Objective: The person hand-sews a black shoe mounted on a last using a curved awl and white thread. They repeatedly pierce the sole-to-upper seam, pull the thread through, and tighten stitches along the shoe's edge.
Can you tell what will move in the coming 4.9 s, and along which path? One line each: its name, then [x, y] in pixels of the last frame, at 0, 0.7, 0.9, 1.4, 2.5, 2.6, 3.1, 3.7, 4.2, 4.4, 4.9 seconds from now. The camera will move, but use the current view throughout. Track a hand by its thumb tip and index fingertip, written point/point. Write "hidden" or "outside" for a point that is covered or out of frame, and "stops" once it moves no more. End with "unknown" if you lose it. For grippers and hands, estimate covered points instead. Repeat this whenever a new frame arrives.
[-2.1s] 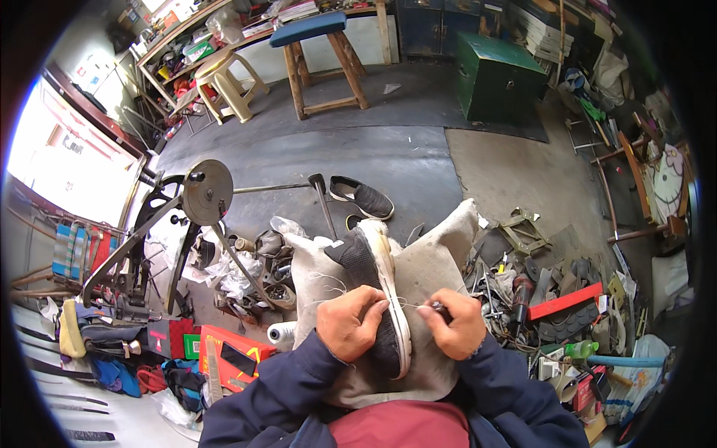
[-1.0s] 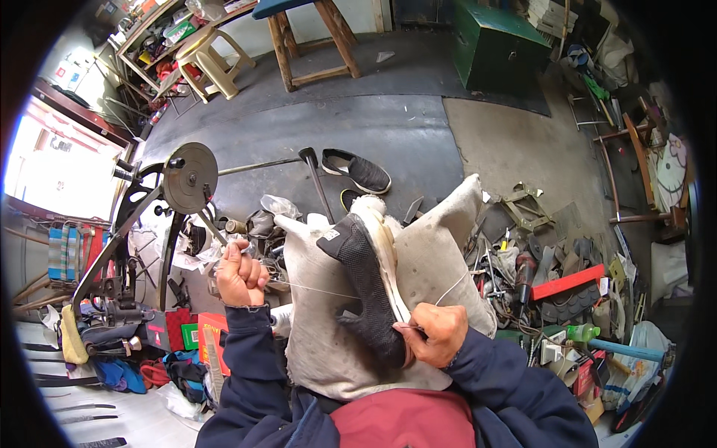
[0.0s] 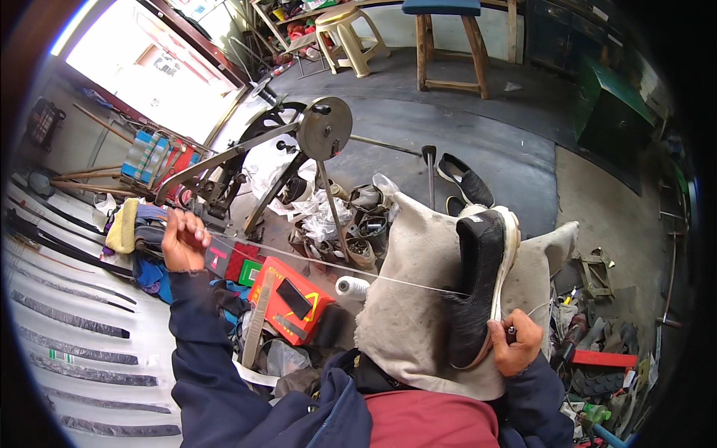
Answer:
black sneaker with white sole: [484, 286] [478, 286] [475, 283] [476, 281] [467, 282] [468, 282] [472, 283] [470, 288] [471, 288] [473, 287] [478, 285]
white thread: [336, 267] [375, 231] [420, 263] [532, 302] stops
left hand: [165, 211]/[179, 228] [220, 126]/[225, 148] [297, 149]/[292, 157] [467, 275]/[469, 250] [469, 321]/[476, 302] [469, 321]/[476, 300] [481, 322]/[486, 308] [475, 323]/[484, 304] [479, 322]/[478, 301] [477, 324]/[483, 305] [478, 322]/[483, 311]
right hand: [493, 322]/[505, 330] [488, 324]/[501, 332] [485, 324]/[498, 331] [487, 326]/[498, 332] [499, 353]/[500, 323] [498, 354]/[498, 324] [503, 337]/[494, 319] [505, 328]/[496, 318] [507, 330]/[496, 323] [503, 327]/[494, 318] [493, 321]/[492, 318]

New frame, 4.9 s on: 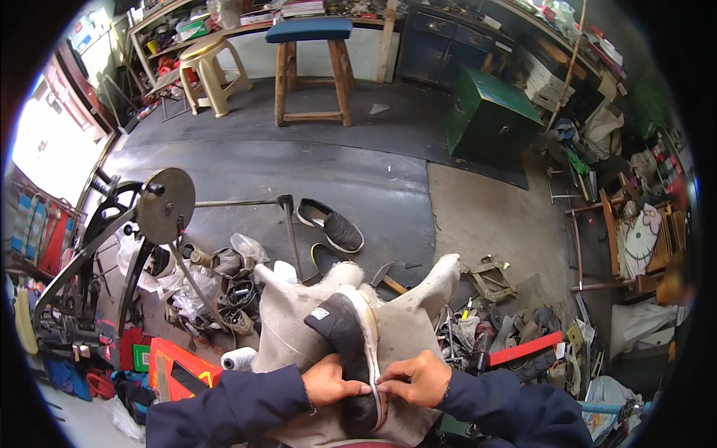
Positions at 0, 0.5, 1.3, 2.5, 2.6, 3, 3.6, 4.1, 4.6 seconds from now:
sewing awl: [395, 381] [404, 383] [393, 380] [438, 389] [437, 397] [442, 404] [428, 406] [397, 371] [398, 366]
white thread: [417, 375] [417, 375] [417, 375] [406, 390] [407, 393] [415, 400] [409, 402] [343, 366] [310, 356]
left hand: [368, 389]/[371, 374] [364, 386]/[348, 374] [356, 380]/[357, 372] [367, 390]/[374, 367] [368, 390]/[372, 358] [374, 393]/[361, 380] [385, 378]/[373, 375] [334, 342]/[310, 358] [225, 278]/[234, 312]
right hand: [383, 386]/[381, 382] [392, 390]/[394, 382] [390, 386]/[398, 378] [426, 400]/[434, 384] [430, 409]/[423, 377] [436, 390]/[429, 400] [412, 408]/[420, 415] [368, 390]/[398, 378] [366, 387]/[397, 366]

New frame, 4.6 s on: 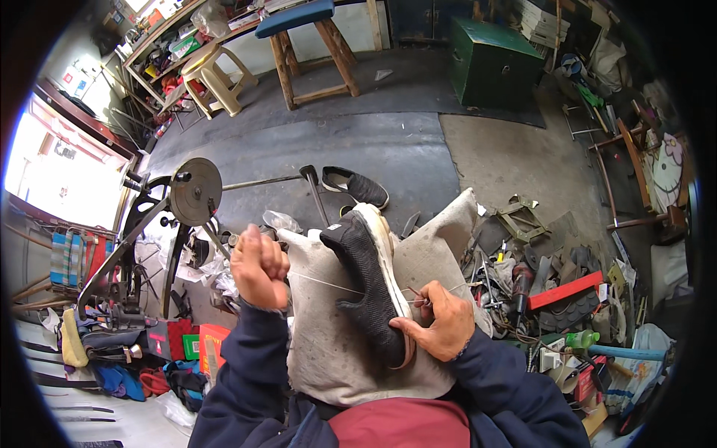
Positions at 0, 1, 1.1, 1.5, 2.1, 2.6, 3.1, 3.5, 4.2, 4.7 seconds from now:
sewing awl: [422, 299] [530, 272] [510, 274] [448, 307] [419, 307] [416, 318] [415, 317] [412, 320] [445, 311] [427, 343]
white thread: [325, 283] [436, 282] [437, 285] [416, 300] [367, 294] [306, 288] [305, 300] [315, 296] [408, 312] [433, 312]
left hand: [247, 228]/[258, 258] [385, 295]/[383, 290] [387, 294]/[384, 289] [384, 296]/[382, 290] [349, 271]/[363, 271] [199, 233]/[213, 230] [213, 260]/[226, 265] [242, 272]/[233, 262] [389, 323]/[391, 301] [389, 325]/[393, 301]
right hand: [393, 325]/[422, 300] [537, 255]/[522, 254] [507, 268]/[501, 257] [433, 311]/[436, 310] [394, 325]/[419, 313] [390, 326]/[421, 322] [392, 325]/[418, 320] [395, 331]/[415, 321] [429, 314]/[429, 314] [429, 360]/[416, 332]

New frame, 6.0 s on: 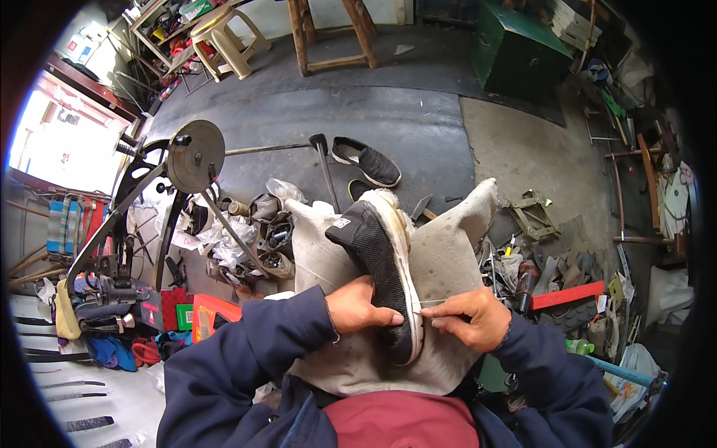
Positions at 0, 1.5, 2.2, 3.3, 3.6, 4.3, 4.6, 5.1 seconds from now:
black sneaker with white sole: [385, 278] [381, 273] [405, 269] [410, 260] [410, 261] [386, 285] stops
sewing awl: [444, 317] [429, 313] [445, 308] [445, 296] [441, 301] [433, 308] [422, 306] [421, 306]
white thread: [432, 301] hidden hidden hidden hidden hidden [351, 288] [345, 289]
left hand: [401, 320]/[409, 300] [400, 315]/[405, 297] [415, 315]/[416, 296] [423, 304]/[420, 289] [424, 302]/[423, 289] [391, 304]/[376, 296] [346, 296]/[347, 288] [337, 292]/[332, 295]
right hand: [440, 321]/[424, 312] [422, 317]/[419, 311] [438, 309]/[435, 309] [437, 300]/[443, 300] [434, 304]/[443, 300] [435, 302]/[432, 299] [425, 298]/[420, 295] [425, 299]/[421, 296]

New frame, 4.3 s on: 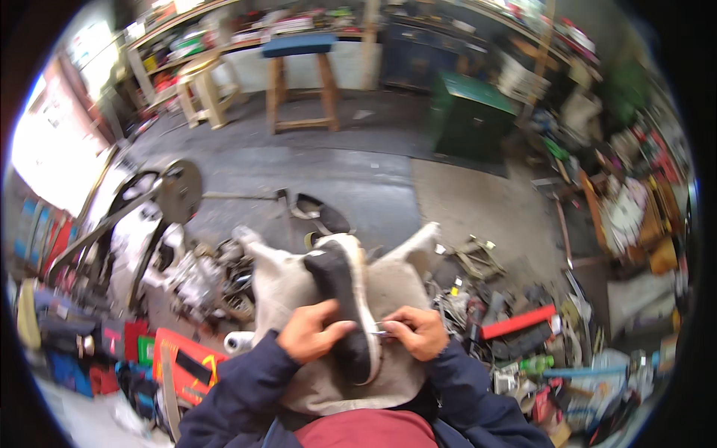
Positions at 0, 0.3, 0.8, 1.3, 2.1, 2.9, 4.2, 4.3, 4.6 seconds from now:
white thread: hidden [320, 317] [313, 319] [312, 315] [327, 304] [281, 301] stops
left hand: [350, 326]/[336, 322] [312, 318]/[313, 312] [304, 316]/[300, 319] [293, 312]/[294, 310] [313, 289]/[315, 294] [349, 339]/[324, 338] [349, 331]/[321, 334] [349, 331]/[321, 334] [352, 330]/[331, 334]
right hand: [388, 324]/[385, 323] [379, 322]/[375, 320] [380, 322]/[375, 321] [382, 322]/[378, 321] [384, 324]/[380, 322] [381, 332]/[381, 323] [363, 338]/[376, 324] stops

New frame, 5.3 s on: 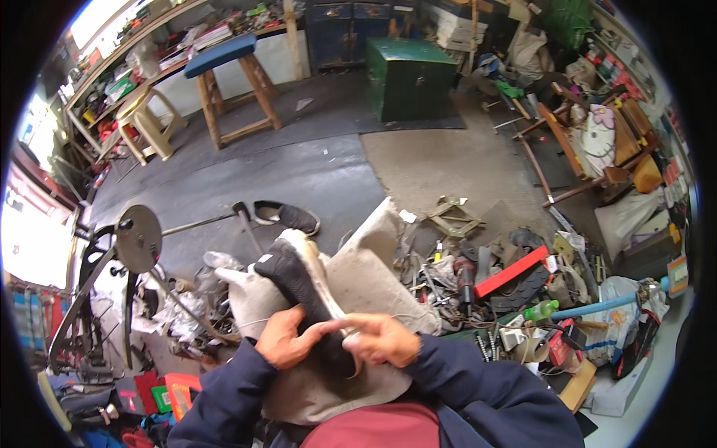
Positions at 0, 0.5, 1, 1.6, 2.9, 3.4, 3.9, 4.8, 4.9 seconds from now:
sewing awl: [378, 333] [390, 342] [368, 324] [366, 321] [368, 312] [386, 299] [350, 329] [359, 334] [358, 335]
white thread: [255, 323] [370, 335] [258, 320] [268, 307] [351, 312] [264, 326] [284, 312] [249, 323] [259, 331]
left hand: [329, 327]/[323, 319] [349, 327]/[339, 324] [336, 330]/[317, 332] [231, 292]/[231, 310] [329, 318]/[325, 316] [319, 314]/[321, 314] [219, 271]/[236, 270] [172, 290]/[182, 300] [178, 294]/[179, 302]
right hand: [352, 334]/[336, 326] [382, 349]/[396, 356] [349, 344]/[376, 334] [344, 341]/[366, 321] [368, 320]/[364, 302] [372, 303]/[359, 312] [331, 346]/[358, 329] [341, 345]/[364, 336] [341, 345]/[363, 336]

